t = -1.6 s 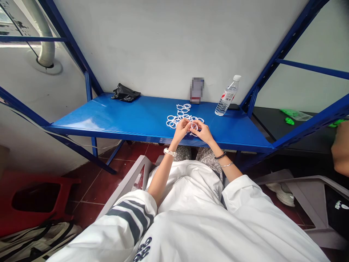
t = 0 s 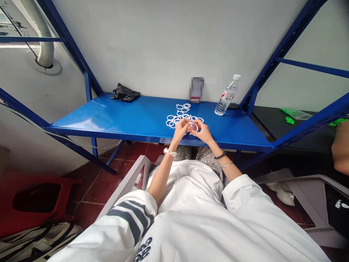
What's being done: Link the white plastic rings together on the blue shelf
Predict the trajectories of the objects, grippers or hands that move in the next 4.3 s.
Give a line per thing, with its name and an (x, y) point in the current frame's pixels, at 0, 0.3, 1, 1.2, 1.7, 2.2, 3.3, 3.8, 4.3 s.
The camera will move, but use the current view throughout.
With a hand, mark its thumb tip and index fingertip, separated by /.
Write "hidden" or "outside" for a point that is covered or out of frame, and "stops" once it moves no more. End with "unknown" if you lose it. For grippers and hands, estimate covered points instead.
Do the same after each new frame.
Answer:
right hand: (187, 130)/(191, 125) (188, 129)/(190, 124) (190, 127)/(190, 124) (191, 126)/(190, 124) (192, 125)/(190, 124) (192, 125)/(190, 125) (190, 127)/(191, 122) stops

